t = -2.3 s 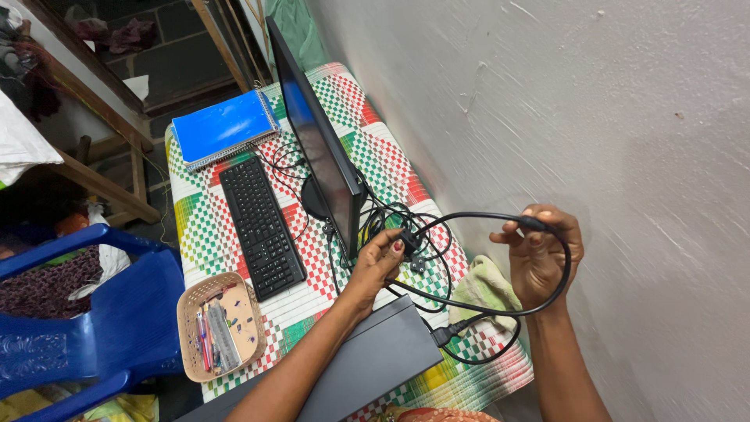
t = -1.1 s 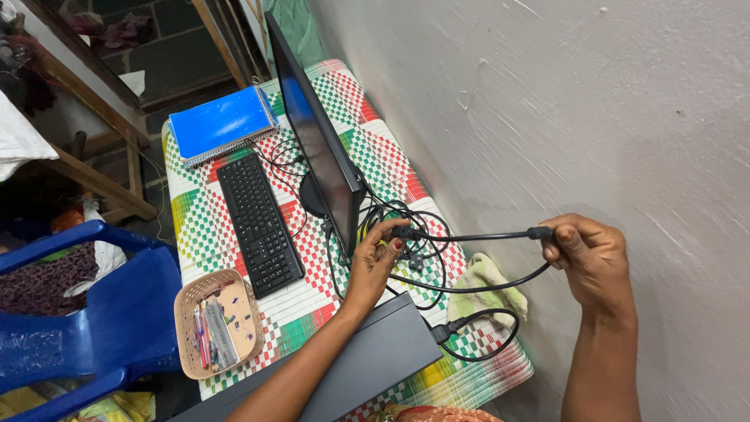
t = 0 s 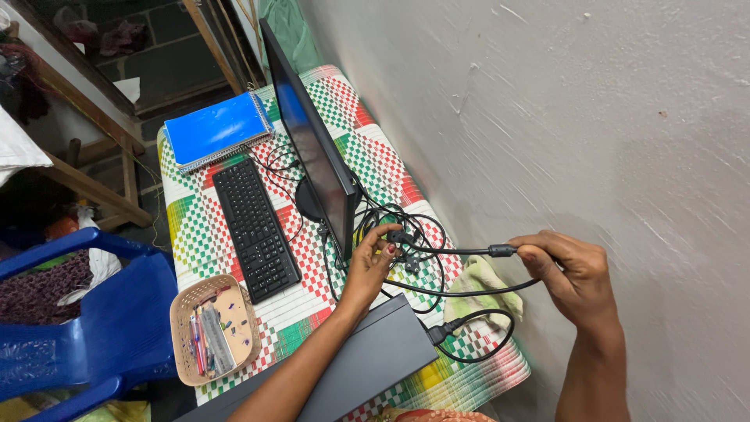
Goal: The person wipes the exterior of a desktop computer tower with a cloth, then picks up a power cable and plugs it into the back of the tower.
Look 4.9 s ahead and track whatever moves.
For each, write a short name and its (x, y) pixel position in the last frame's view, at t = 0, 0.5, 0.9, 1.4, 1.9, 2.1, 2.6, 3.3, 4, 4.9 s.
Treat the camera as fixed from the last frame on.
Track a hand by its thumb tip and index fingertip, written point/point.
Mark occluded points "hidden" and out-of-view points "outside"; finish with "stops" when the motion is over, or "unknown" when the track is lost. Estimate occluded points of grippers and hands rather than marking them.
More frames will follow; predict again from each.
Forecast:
black cable with ferrite bead and connector: (500, 250) (498, 244) (497, 244) (496, 246) (509, 260) (511, 270) (503, 275) (492, 267) (495, 272) (494, 275)
left hand: (398, 246)/(399, 228) (397, 249)/(400, 233) (397, 250)/(401, 235) (403, 256)/(407, 238) (419, 256)/(425, 245) (479, 283)/(482, 262) (500, 278)/(504, 270) (488, 273)/(492, 271) (491, 280)/(496, 268) (484, 267)/(495, 271)
right hand: (521, 249)/(512, 243) (518, 246)/(510, 241) (517, 244)/(509, 240) (516, 242)/(509, 240) (528, 253)/(525, 254) (531, 263)/(526, 262) (518, 270)/(519, 273) (512, 270)/(512, 262) (518, 274)/(513, 262) (518, 277)/(511, 266)

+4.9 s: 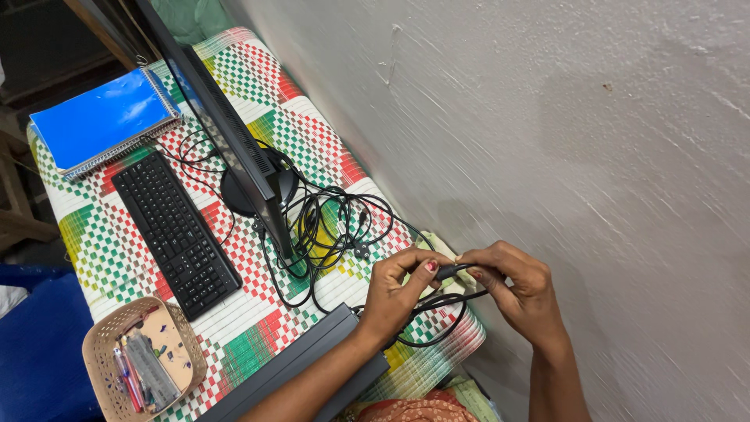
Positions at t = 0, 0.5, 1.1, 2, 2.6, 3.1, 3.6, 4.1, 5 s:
black cable with ferrite bead and connector: (446, 271) (449, 268) (450, 268) (462, 277) (468, 281) (466, 273) (466, 272) (473, 273) (550, 221)
left hand: (435, 264)/(447, 265) (436, 274)/(450, 262) (433, 280)/(449, 263) (459, 289)/(455, 269) (464, 297)/(453, 272) (460, 289)/(456, 275) (457, 285)/(455, 271) (457, 286)/(456, 270) (454, 286)/(439, 243)
right hand: (471, 269)/(464, 258) (471, 266)/(465, 254) (472, 267)/(466, 254) (474, 278)/(470, 263) (480, 280)/(472, 270) (481, 274)/(473, 263) (481, 272)/(472, 262) (461, 285)/(465, 263) (563, 220)/(553, 220)

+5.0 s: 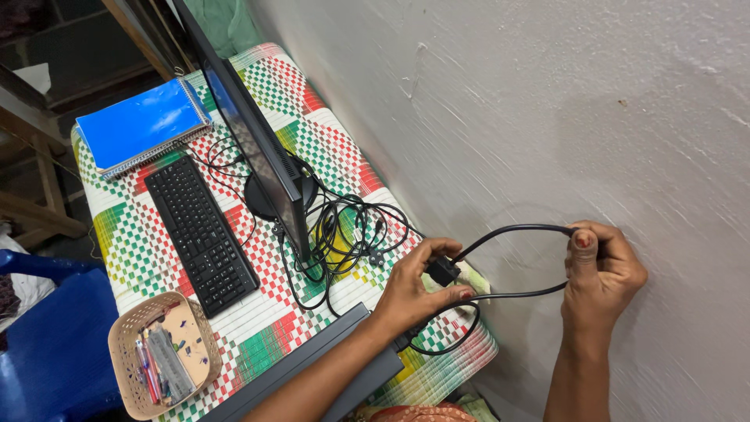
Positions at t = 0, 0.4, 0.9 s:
left hand: (469, 292)/(455, 249) (464, 282)/(460, 257) (460, 271)/(456, 258)
right hand: (580, 230)/(570, 231) (578, 229)/(568, 234) (567, 230)/(556, 248)

